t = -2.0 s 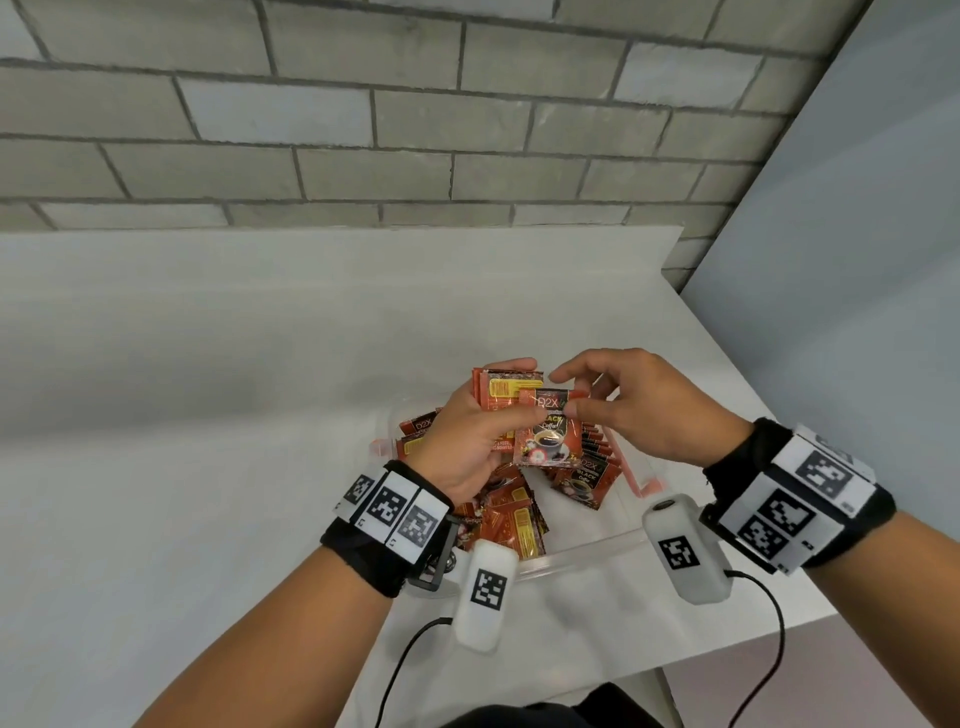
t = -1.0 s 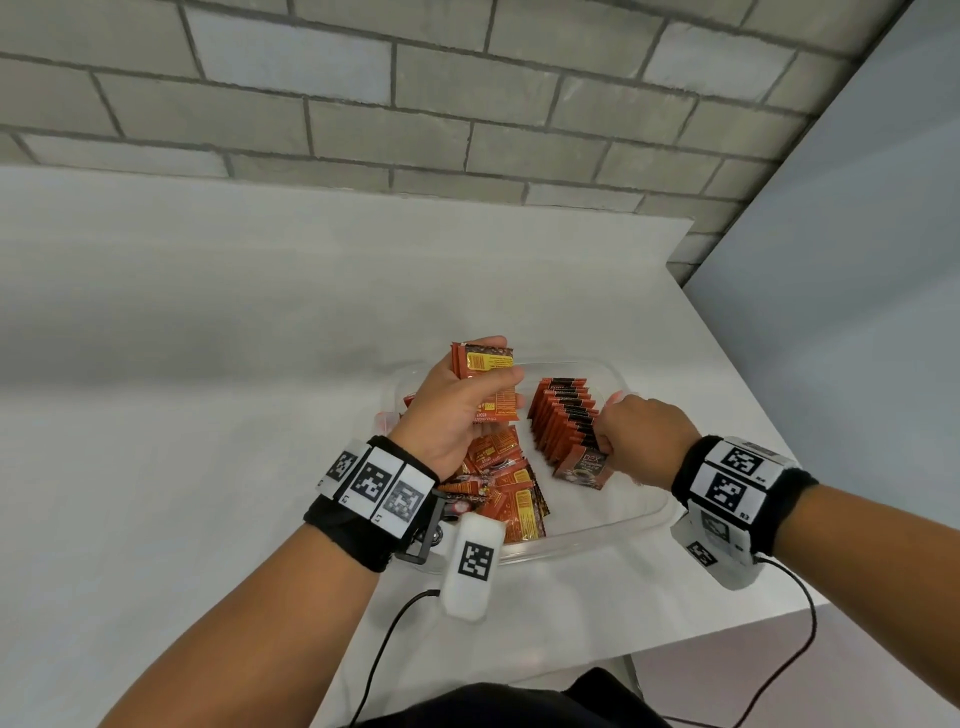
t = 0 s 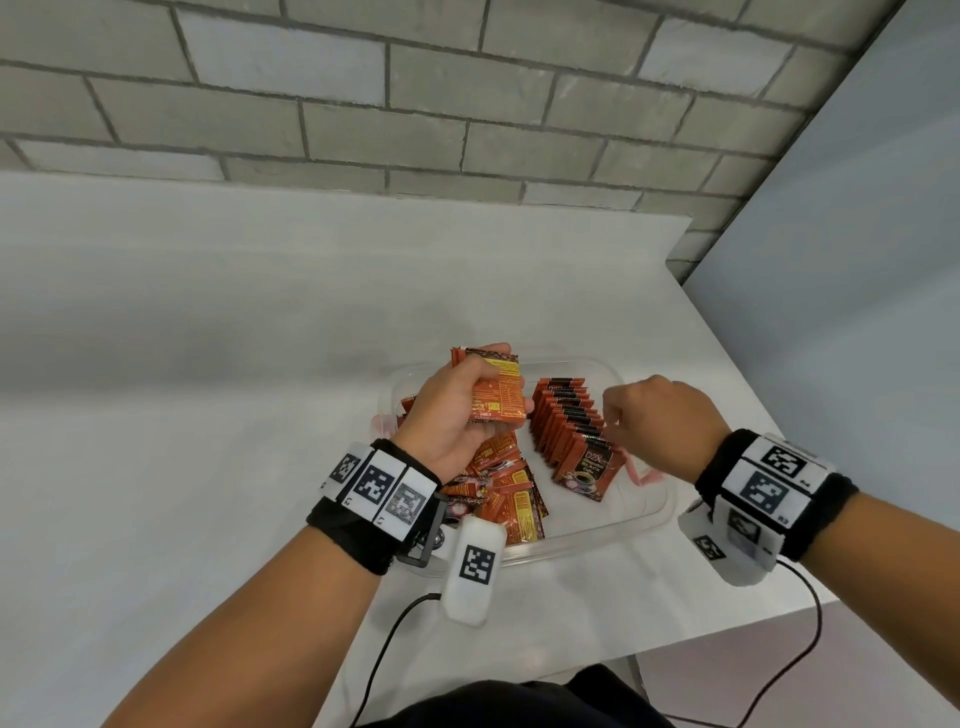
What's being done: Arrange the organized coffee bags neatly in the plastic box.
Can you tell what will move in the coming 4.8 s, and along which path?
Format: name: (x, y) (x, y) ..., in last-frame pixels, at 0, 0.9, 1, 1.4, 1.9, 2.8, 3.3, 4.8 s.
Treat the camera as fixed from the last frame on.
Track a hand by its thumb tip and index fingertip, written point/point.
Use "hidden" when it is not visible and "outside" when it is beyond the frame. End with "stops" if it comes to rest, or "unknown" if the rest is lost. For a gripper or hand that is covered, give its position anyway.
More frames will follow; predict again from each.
red coffee sachet: (495, 389) (549, 393) (557, 396) (573, 437) (579, 466) (585, 466) (583, 467) (595, 471)
red coffee sachet: hidden (498, 377) (505, 378) (479, 379) (460, 378) (468, 377) (474, 380) (578, 413)
left hand: (499, 366)/(514, 348) (540, 385)/(541, 358) (544, 388)/(546, 358) (510, 359)/(506, 351) (492, 358)/(489, 348) (498, 355)/(496, 344) (502, 359)/(501, 351) (546, 353)/(554, 353)
right hand: (610, 418)/(616, 424) (556, 396)/(559, 383) (568, 376)/(561, 340) (597, 441)/(594, 428) (613, 473)/(613, 472) (606, 458)/(609, 446) (603, 457)/(611, 444) (598, 400)/(595, 388)

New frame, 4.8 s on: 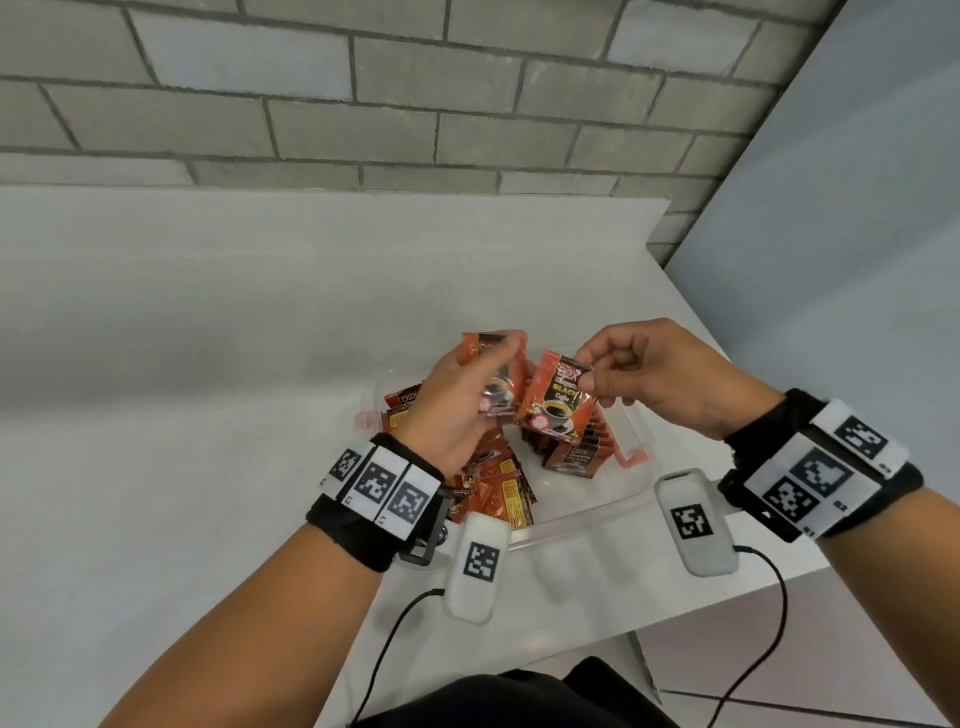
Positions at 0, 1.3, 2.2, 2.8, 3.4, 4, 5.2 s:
red coffee sachet: (557, 398) (571, 456) (581, 461) (581, 461) hidden hidden hidden
red coffee sachet: (495, 374) (462, 370) (546, 381) (583, 372) (584, 460) (575, 466) (578, 479)
row of upright coffee sachets: (578, 441) (578, 441) (578, 441) (578, 441) (578, 441) (585, 418) (588, 426)
left hand: (523, 341)/(531, 340) (482, 339)/(489, 335) (559, 374)/(563, 358) (590, 420)/(583, 390) (557, 367)/(542, 401) (568, 383)/(571, 416) (565, 383)/(569, 418)
right hand: (578, 385)/(574, 373) (596, 439)/(598, 443) (568, 358)/(558, 346) (604, 349)/(603, 354) (599, 445)/(603, 455) (597, 444)/(602, 455) (586, 483)/(581, 364)

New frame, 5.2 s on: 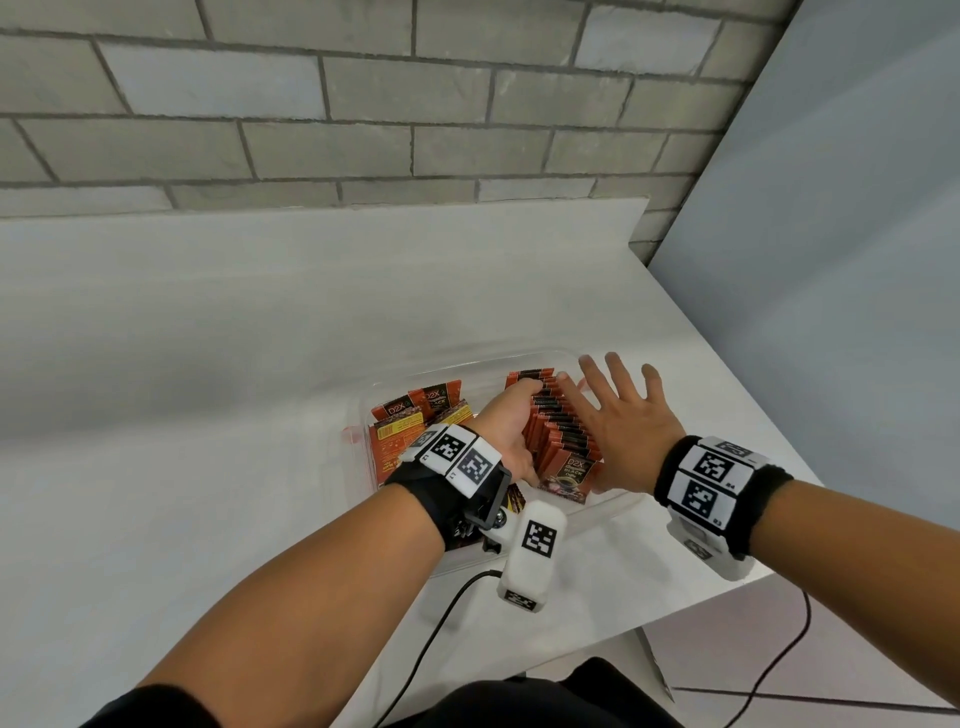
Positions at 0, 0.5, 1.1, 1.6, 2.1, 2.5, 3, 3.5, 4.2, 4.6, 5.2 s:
row of upright coffee sachets: (555, 431) (557, 429) (550, 428) (546, 431) (553, 421) (554, 419) (553, 420) (546, 421) (578, 455) stops
bunch of red coffee sachets: hidden hidden hidden hidden hidden hidden hidden hidden (429, 511) (423, 512) (483, 409)
left hand: (549, 386)/(556, 421) (548, 386)/(548, 420) (551, 385)/(553, 419) (543, 390)/(560, 415) (545, 387)/(533, 427) (551, 390)/(535, 427) (546, 388)/(535, 425) (515, 360)/(519, 391) (362, 441)/(357, 427) (360, 442)/(357, 427) (377, 338)/(386, 337)
right hand: (576, 485)/(565, 366) (567, 461)/(574, 386) (560, 467)/(562, 377) (566, 448)/(567, 429) (557, 493)/(565, 497) (558, 486)/(582, 494) (566, 484)/(585, 493) (561, 476)/(580, 498) (428, 526)/(454, 498) (423, 539)/(423, 480) (481, 413)/(471, 406)

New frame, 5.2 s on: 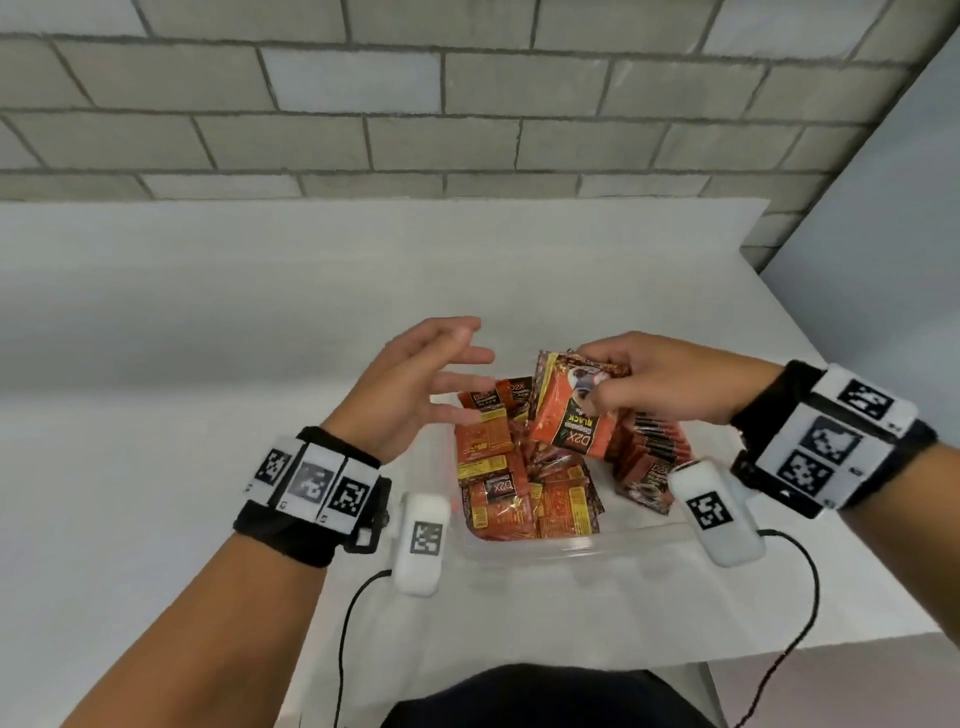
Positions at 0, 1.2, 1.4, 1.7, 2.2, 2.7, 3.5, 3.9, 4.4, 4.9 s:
bunch of red coffee sachets: (573, 404) (615, 380) (635, 372) (620, 382) (622, 369) (649, 375) (604, 373) (612, 388) (580, 381) (575, 382)
red coffee sachet: (576, 411) (668, 387) (696, 364) (665, 359) (674, 370) (693, 372) (619, 377) (624, 396) (634, 375) (650, 365)
left hand: (479, 322)/(483, 323) (604, 365)/(609, 357) (602, 368)/(611, 360) (626, 376)/(616, 367) (612, 369)/(607, 339) (609, 378)/(607, 354) (626, 357)/(637, 355) (632, 379)/(655, 373) (623, 369)/(624, 355) (612, 369)/(615, 349)
right hand: (570, 407)/(560, 399) (644, 379)/(638, 364) (675, 361)/(674, 338) (646, 374)/(638, 360) (653, 366)/(636, 347) (672, 368)/(655, 347) (601, 379)/(604, 323) (585, 440)/(590, 305) (634, 389)/(649, 380) (663, 377)/(652, 368)

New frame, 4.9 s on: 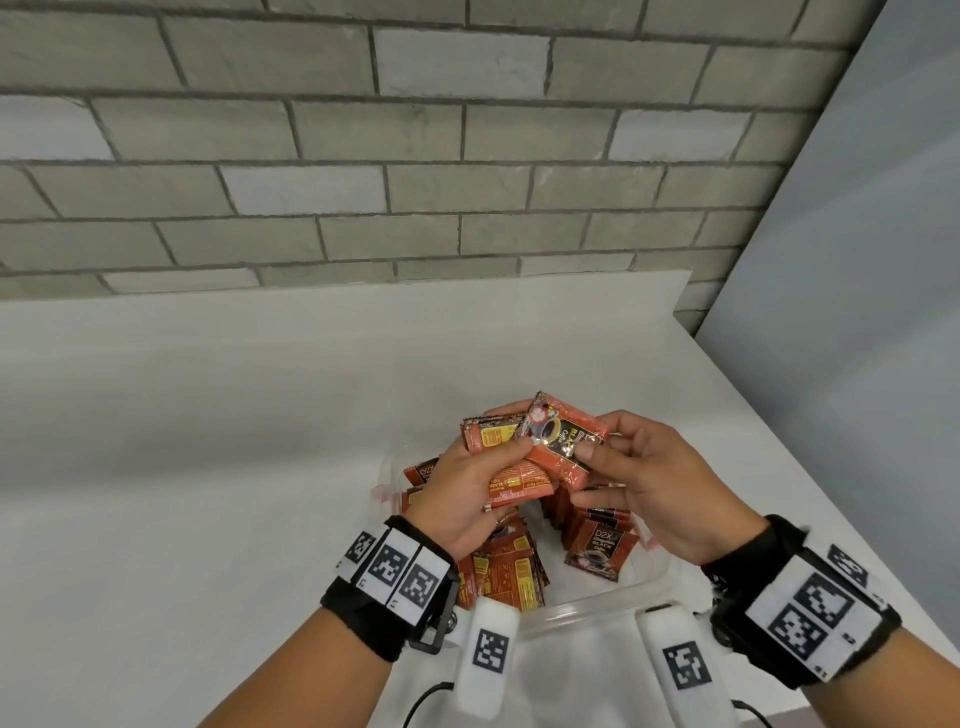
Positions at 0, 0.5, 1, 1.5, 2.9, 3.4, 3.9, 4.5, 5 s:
bunch of red coffee sachets: (502, 456) (494, 445) (451, 448) (457, 450) (490, 464) (466, 444) (486, 449) (470, 444) (468, 446)
red coffee sachet: (561, 438) (575, 441) (591, 550) (583, 535) (591, 547) (591, 547) (591, 547) hidden hidden
red coffee sachet: hidden hidden hidden hidden (510, 473) (509, 445) (530, 461) (584, 543) (583, 547)
left hand: (533, 443)/(539, 422) (522, 422)/(531, 404) (475, 420)/(481, 420) (480, 424)/(487, 423) (526, 456)/(535, 436) (493, 425)/(507, 420) (520, 459)/(527, 414) (505, 431)/(501, 416) (502, 433)/(499, 422)
right hand: (577, 448)/(570, 438) (603, 453)/(600, 442) (620, 543)/(621, 544) (607, 526)/(613, 529) (541, 460)/(543, 430) (539, 474)/(546, 468) (549, 439)/(540, 404) (611, 546)/(611, 541) (613, 531)/(620, 530)

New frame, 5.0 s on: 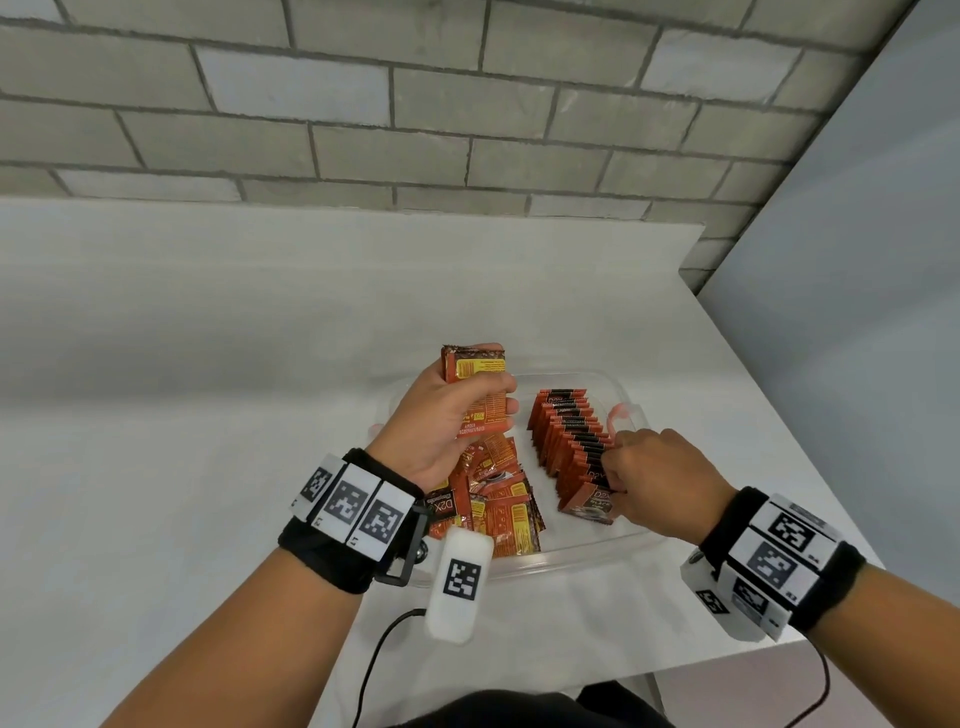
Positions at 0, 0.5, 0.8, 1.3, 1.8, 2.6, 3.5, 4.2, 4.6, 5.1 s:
bunch of red coffee sachets: (477, 389) (482, 397) (493, 408) (499, 397) (486, 397) (490, 413) (492, 412) (508, 406) (510, 410) (491, 400)
red coffee sachet: hidden hidden hidden (541, 425) (529, 408) (594, 506) (592, 511) (600, 509) (600, 509) hidden
red coffee sachet: hidden hidden hidden hidden hidden hidden hidden (549, 417) (566, 412) (594, 500)
left hand: (515, 378)/(511, 366) (517, 381)/(515, 372) (506, 389)/(523, 385) (556, 411)/(557, 386) (536, 402)/(543, 387) (523, 384)/(523, 381) (524, 382)/(524, 383) (559, 404)/(567, 388) (556, 420)/(564, 390) (520, 374)/(521, 370)
right hand: (613, 482)/(620, 481) (602, 485)/(605, 472) (602, 466)/(616, 456) (561, 410)/(559, 388) (549, 452)/(557, 438) (610, 491)/(599, 487) (613, 484)/(614, 483) (555, 424)/(577, 392) (586, 401)/(566, 358) (604, 490)/(592, 484)

